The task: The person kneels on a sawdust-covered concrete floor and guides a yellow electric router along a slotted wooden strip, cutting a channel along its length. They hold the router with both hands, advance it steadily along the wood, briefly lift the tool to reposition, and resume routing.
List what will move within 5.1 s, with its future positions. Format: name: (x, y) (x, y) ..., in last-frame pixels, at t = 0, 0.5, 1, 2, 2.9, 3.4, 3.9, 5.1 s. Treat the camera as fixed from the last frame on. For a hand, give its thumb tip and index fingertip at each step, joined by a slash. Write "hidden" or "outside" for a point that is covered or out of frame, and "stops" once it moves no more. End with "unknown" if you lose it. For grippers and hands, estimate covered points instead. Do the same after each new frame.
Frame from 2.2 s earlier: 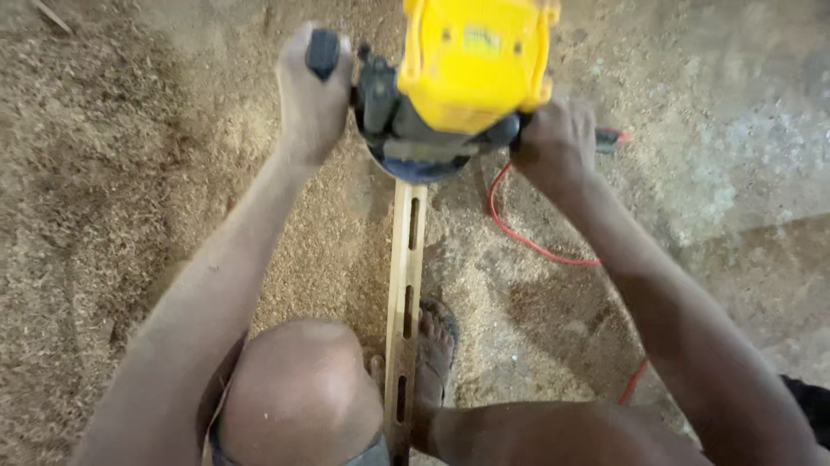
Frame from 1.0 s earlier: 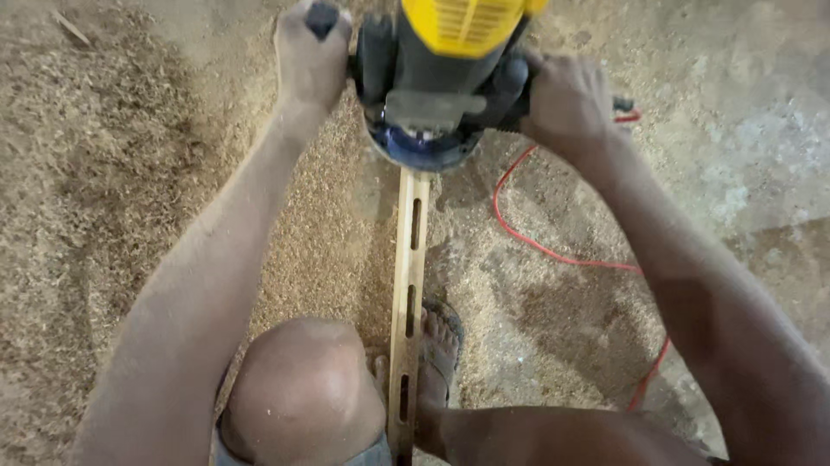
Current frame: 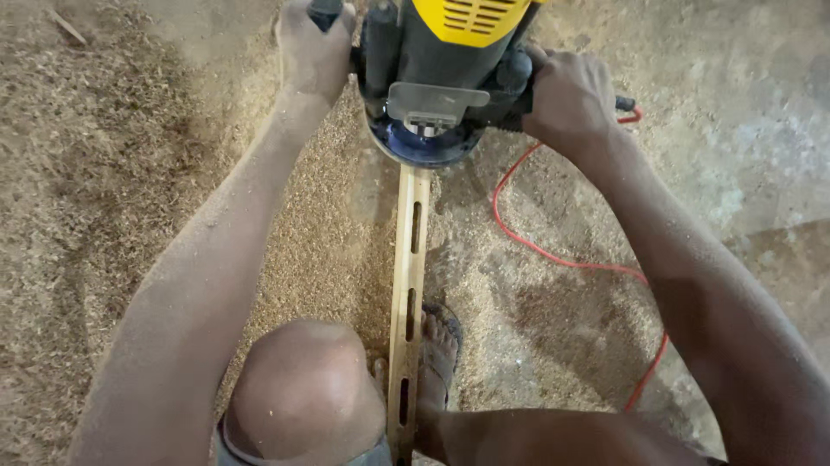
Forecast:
yellow and black electric router: (444, 62) (444, 61) (443, 60) (445, 82) (448, 88) (475, 74) (610, 128) (580, 136)
left hand: (349, 8)/(339, 15) (345, 4)/(337, 10) (344, 3)/(341, 21) (349, 40)/(340, 56) (351, 47)/(342, 66) (374, 17)/(363, 28) outside/(583, 33) (345, 304)/(338, 297)
right hand: (524, 103)/(526, 67) (527, 95)/(528, 68) (527, 97)/(523, 54) (524, 117)/(519, 96) (527, 120)/(522, 112) (544, 127)/(537, 106) (599, 218)/(600, 205) (566, 221)/(551, 216)

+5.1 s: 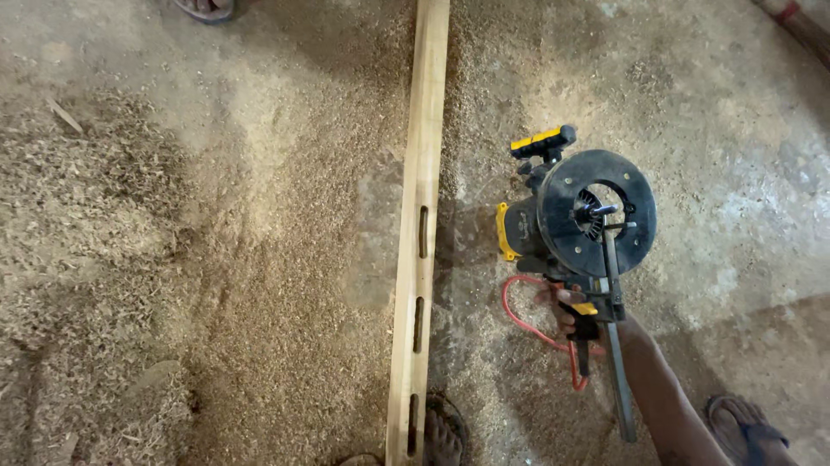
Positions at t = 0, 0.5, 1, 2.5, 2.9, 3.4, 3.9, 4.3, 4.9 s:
yellow and black electric router: (577, 227) (579, 226) (580, 228) (579, 228) (578, 232) (523, 253) (464, 277) (455, 283) (448, 306)
long slotted wooden strip: (416, 252) (417, 240) (418, 242) (402, 446) stops
left hand: (336, 405)/(328, 396) (449, 312)/(430, 239) (450, 279)/(388, 211) (387, 198)/(380, 178) (549, 138)/(518, 158) (509, 152)/(491, 191) (344, 282)/(336, 251) (349, 264)/(332, 288) (337, 272)/(317, 302)
right hand: (571, 313)/(553, 305) (570, 308)/(552, 302) (571, 298)/(550, 298) (564, 313)/(545, 309) (562, 312)/(547, 308) (549, 325)/(543, 301) (524, 310)/(522, 270) (535, 318)/(526, 285) (522, 320)/(515, 289)

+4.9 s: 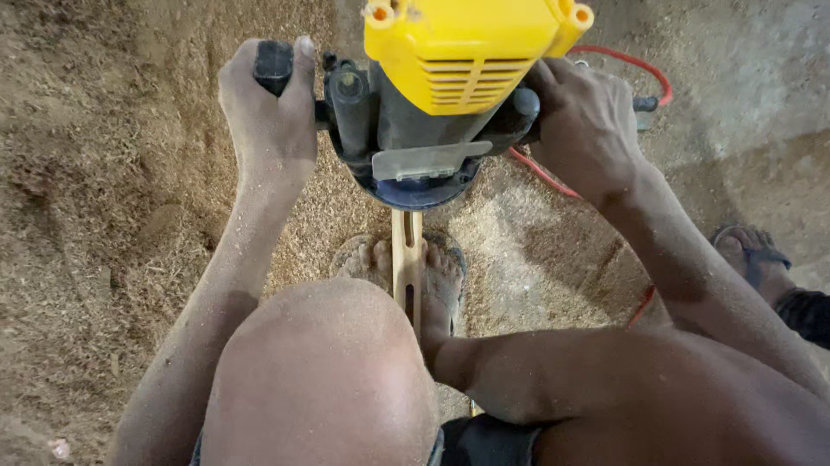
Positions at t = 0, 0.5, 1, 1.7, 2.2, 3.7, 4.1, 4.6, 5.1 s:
yellow and black electric router: (438, 93) (434, 93) (436, 96) (435, 99) (437, 102) (433, 118) (436, 115) (438, 119) (434, 130)
left hand: (306, 50)/(292, 91) (301, 53)/(294, 93) (303, 38)/(285, 76) (305, 42)/(288, 72) (305, 40)/(296, 72) (303, 64)/(284, 65) (306, 57)/(289, 73) (304, 70)/(296, 83) (309, 81)/(298, 105)
right hand: (524, 111)/(517, 71) (512, 106)/(514, 64) (510, 112)/(517, 68) (516, 104)/(526, 75) (524, 108)/(526, 81) (510, 108)/(524, 94) (519, 110)/(529, 97) (525, 128)/(530, 120) (503, 141)/(517, 107)

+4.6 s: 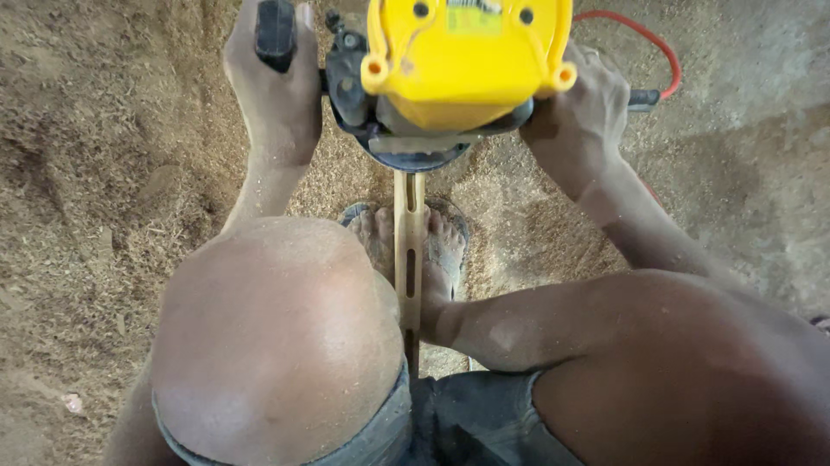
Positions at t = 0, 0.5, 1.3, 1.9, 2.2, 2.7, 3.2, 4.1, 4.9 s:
yellow and black electric router: (445, 75) (440, 87) (437, 43) (436, 49) (436, 58) (437, 63) (434, 63) (435, 56) (434, 40)
left hand: (304, 17)/(296, 31) (310, 28)/(298, 57) outside/(294, 29) outside/(296, 9) outside/(300, 37) (308, 8)/(298, 46) outside/(297, 36) outside/(297, 10) outside/(295, 18)
right hand: (534, 88)/(541, 78) (512, 102)/(528, 64) (529, 77)/(535, 45) (524, 81)/(538, 41) (527, 92)/(534, 57) (532, 94)/(534, 74) (531, 88)/(540, 67) (539, 72)/(536, 40) (535, 77)/(535, 54)

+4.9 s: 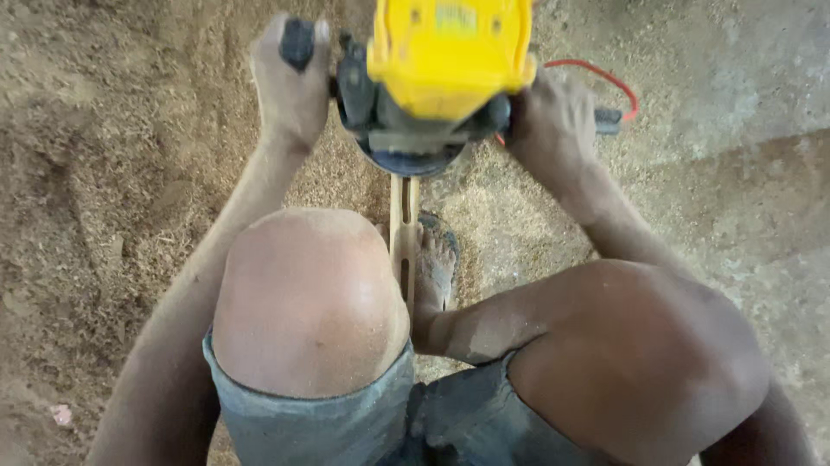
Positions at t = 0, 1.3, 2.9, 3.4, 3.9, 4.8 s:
yellow and black electric router: (428, 78) (432, 74) (431, 76) (434, 76) (437, 57) (436, 50)
left hand: (323, 32)/(310, 56) (319, 6)/(306, 14) (322, 18)/(313, 36) (323, 15)/(318, 43) outside/(330, 17) outside/(308, 13)
right hand: (515, 110)/(515, 91) (523, 96)/(524, 67) (516, 97)/(519, 80) (517, 101)/(523, 83) (522, 85)/(529, 41) (518, 80)/(523, 53)

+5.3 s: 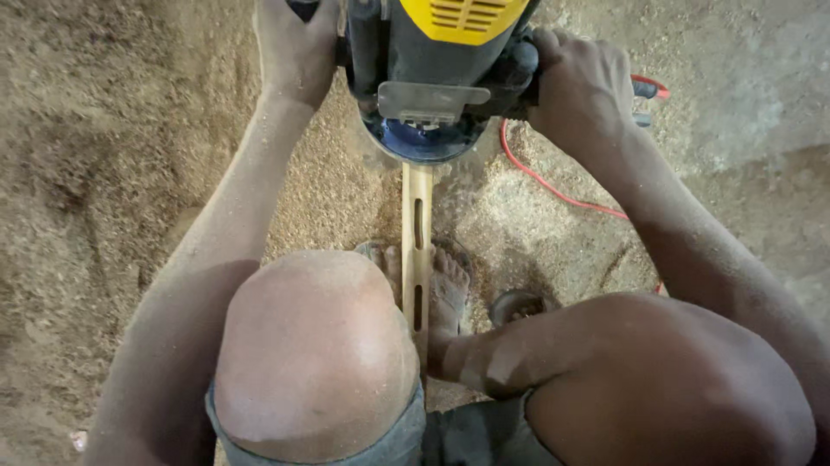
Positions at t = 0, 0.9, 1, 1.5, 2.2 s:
left hand: outside/(321, 8) outside/(329, 13) (337, 5)/(327, 27) outside/(330, 23) (334, 22)/(324, 50)
right hand: (529, 88)/(533, 56) (536, 90)/(539, 57) (535, 94)/(534, 65) (528, 93)/(535, 68) (536, 109)/(527, 88)

